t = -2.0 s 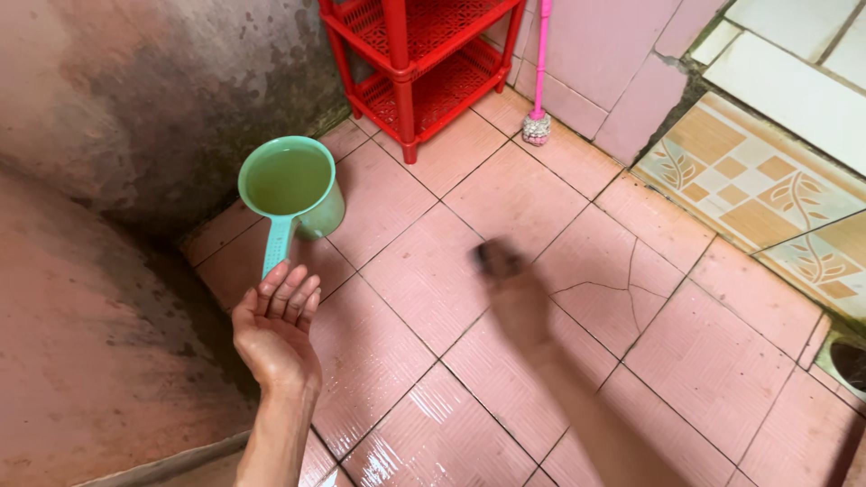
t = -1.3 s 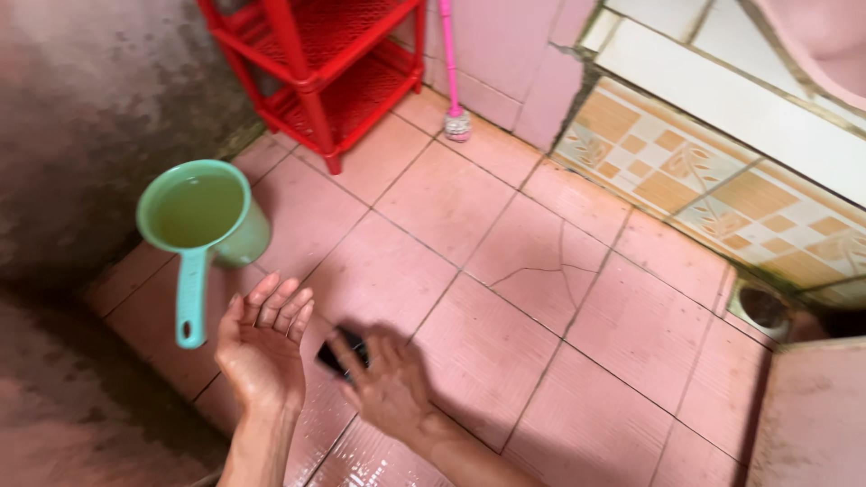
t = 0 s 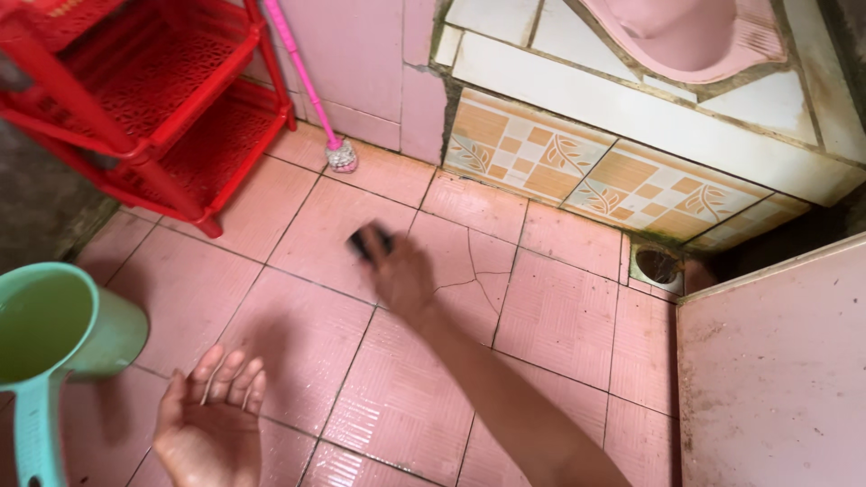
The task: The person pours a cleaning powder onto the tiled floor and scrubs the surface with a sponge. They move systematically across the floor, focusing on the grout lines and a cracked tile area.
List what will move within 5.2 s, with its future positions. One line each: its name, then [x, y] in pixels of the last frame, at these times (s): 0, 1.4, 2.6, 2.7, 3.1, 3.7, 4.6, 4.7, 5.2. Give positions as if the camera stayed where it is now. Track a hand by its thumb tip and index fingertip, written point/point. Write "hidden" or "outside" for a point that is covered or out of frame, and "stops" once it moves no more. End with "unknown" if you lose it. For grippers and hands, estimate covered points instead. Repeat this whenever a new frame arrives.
black scrubbing sponge: [369, 243] [420, 171] [488, 284] [529, 265] [599, 248] [606, 240] [609, 231] [614, 234] [597, 292]
left hand: [174, 374]/[220, 350] [197, 356]/[230, 344] [195, 335]/[233, 323] [190, 334]/[230, 321] [199, 334]/[237, 322] [173, 340]/[209, 332] [206, 340]/[240, 333] [204, 343]/[239, 334] [233, 332]/[265, 322]
right hand: [364, 266]/[370, 226] [408, 191]/[425, 155] [475, 303]/[487, 263] [514, 279]/[532, 246] [580, 252]/[612, 233] [589, 243]/[616, 226] [594, 235]/[624, 218] [596, 239]/[626, 219] [578, 297]/[609, 273]

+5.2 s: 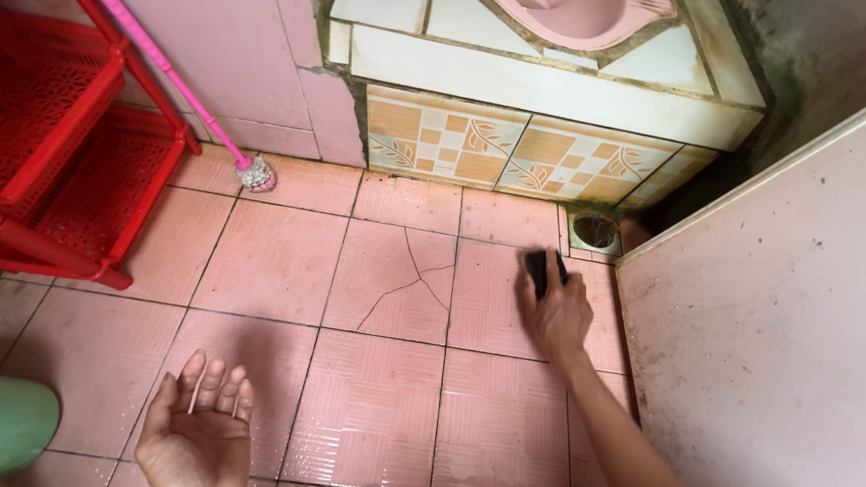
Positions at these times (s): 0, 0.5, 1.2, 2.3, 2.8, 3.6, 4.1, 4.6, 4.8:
black scrubbing sponge: [545, 271] [553, 226] [544, 204] [509, 245] [522, 267] [386, 368] [468, 232] [380, 354] [408, 281]
left hand: [162, 382]/[200, 364] [164, 382]/[201, 363] [153, 390]/[194, 371] [136, 401]/[203, 370] [129, 404]/[194, 373] [148, 397]/[207, 371] [98, 434]/[158, 404] [109, 424]/[167, 396] [112, 427]/[174, 395]
right hand: [528, 278]/[555, 249] [536, 235]/[561, 206] [531, 212]/[555, 188] [493, 255]/[518, 226] [504, 278]/[529, 247] [380, 389]/[388, 337] [451, 246]/[472, 213] [371, 376]/[374, 324] [399, 301]/[403, 258]

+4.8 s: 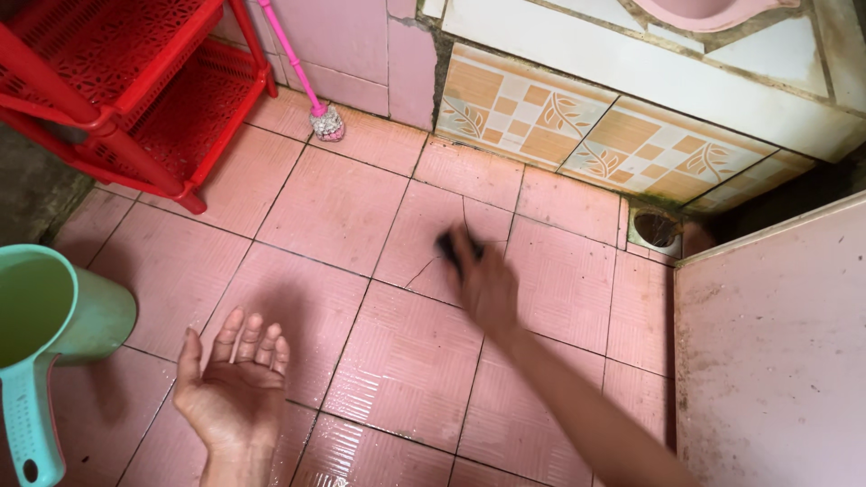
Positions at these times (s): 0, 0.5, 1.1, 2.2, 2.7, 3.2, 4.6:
black scrubbing sponge: [459, 248] [481, 258] [497, 197] [482, 229] [403, 288] [505, 226] [296, 317]
left hand: [187, 335]/[241, 318] [190, 336]/[243, 318] [203, 329]/[255, 314] [203, 323]/[254, 307] [193, 337]/[245, 320] [194, 329]/[246, 312] [162, 350]/[216, 330]
right hand: [447, 266]/[458, 224] [468, 277]/[484, 233] [482, 212]/[503, 177] [466, 245]/[484, 207] [397, 309]/[400, 265] [483, 236]/[511, 205] [298, 330]/[307, 303]

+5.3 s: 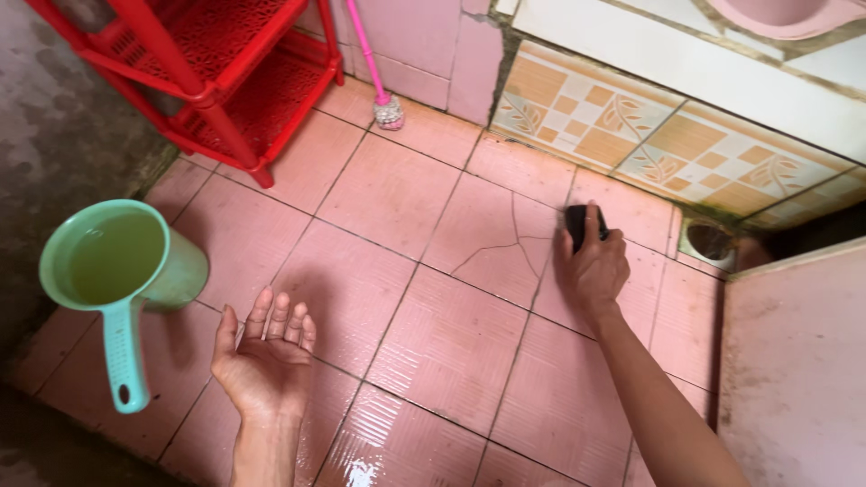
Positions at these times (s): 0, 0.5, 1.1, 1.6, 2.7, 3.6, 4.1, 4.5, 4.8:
black scrubbing sponge: [585, 226] [415, 314] [638, 256] [484, 311] [544, 302] [630, 307] [685, 266] [685, 303] [662, 324]
left hand: [227, 310]/[270, 295] [268, 292]/[309, 283] [257, 294]/[296, 283] [281, 292]/[321, 284] [298, 281]/[338, 274] [309, 272]/[347, 268] [304, 274]/[339, 268] [301, 272]/[338, 266] [319, 270]/[354, 267]
right hand: [559, 235]/[591, 204] [406, 333]/[415, 290] [613, 262]/[646, 236] [471, 322]/[481, 284] [530, 314]/[551, 276] [615, 310]/[645, 290] [666, 267]/[705, 249] [663, 305]/[704, 286] [637, 323]/[681, 303]

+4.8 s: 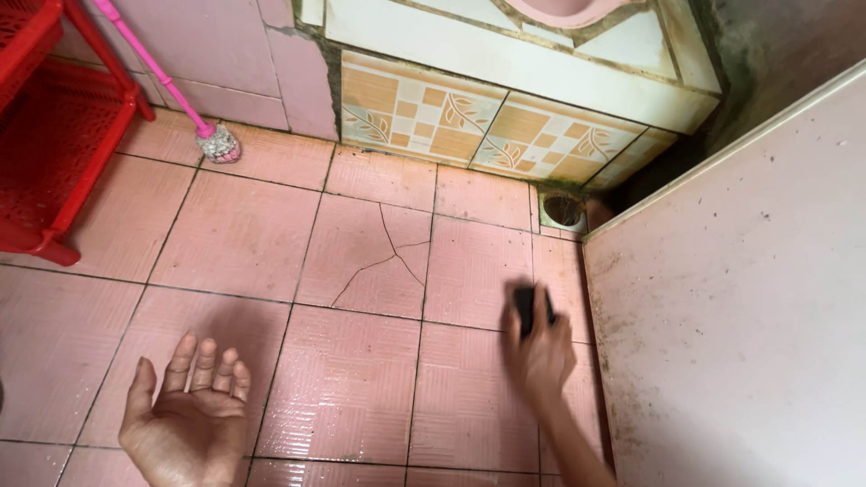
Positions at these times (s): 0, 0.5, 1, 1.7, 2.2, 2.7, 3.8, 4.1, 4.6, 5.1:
black scrubbing sponge: [532, 308] [540, 243] [564, 339] [577, 336] [566, 240] [451, 312] [153, 450] [204, 317] [232, 252] outside
left hand: [140, 363]/[191, 344] [136, 363]/[187, 344] [152, 360]/[202, 342] [141, 363]/[193, 345] [132, 369]/[185, 350] [127, 378]/[178, 358] outside/[55, 450] outside/[26, 481] outside outside
right hand: [512, 313]/[544, 286] [523, 250]/[553, 224] [543, 338]/[580, 314] [558, 339]/[592, 314] [546, 249]/[581, 225] [441, 323]/[461, 280] [162, 484]/[150, 441] [200, 337]/[195, 317] [221, 270]/[229, 236] outside

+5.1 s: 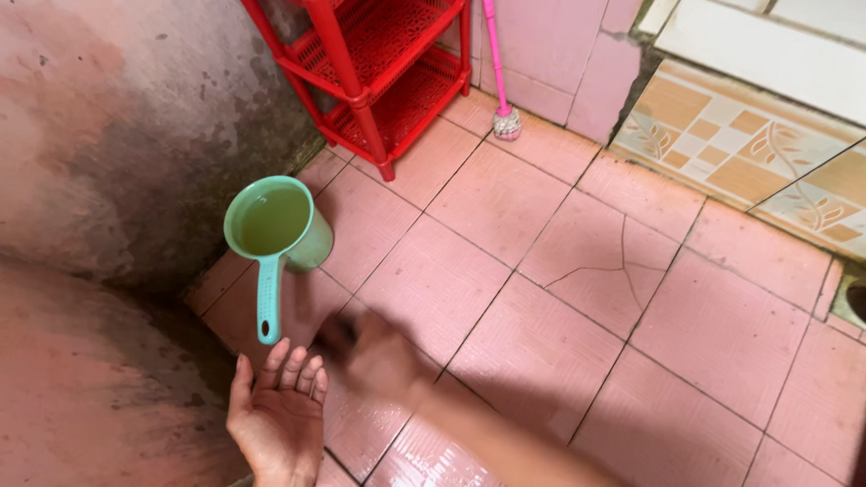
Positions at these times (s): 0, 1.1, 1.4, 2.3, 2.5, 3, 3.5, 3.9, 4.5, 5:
black scrubbing sponge: [336, 335] [379, 281] [545, 193] [477, 163] [494, 160] [403, 292] [556, 193] [415, 305] [673, 206] [524, 272]
left hand: [236, 362]/[286, 344] [269, 365]/[313, 352] [267, 360]/[312, 347] [275, 329]/[319, 318] [279, 329]/[321, 319] [313, 275]/[355, 268] [274, 282]/[335, 264] [290, 269]/[373, 244] [269, 286]/[352, 262] [324, 256]/[393, 251]
right hand: [339, 350]/[349, 329] [387, 297]/[383, 271] [524, 207]/[545, 173] [464, 188]/[471, 153] [482, 181]/[497, 142] [408, 316]/[402, 272] [537, 208]/[560, 173] [416, 326]/[413, 279] [645, 219]/[678, 190] [510, 288]/[527, 247]

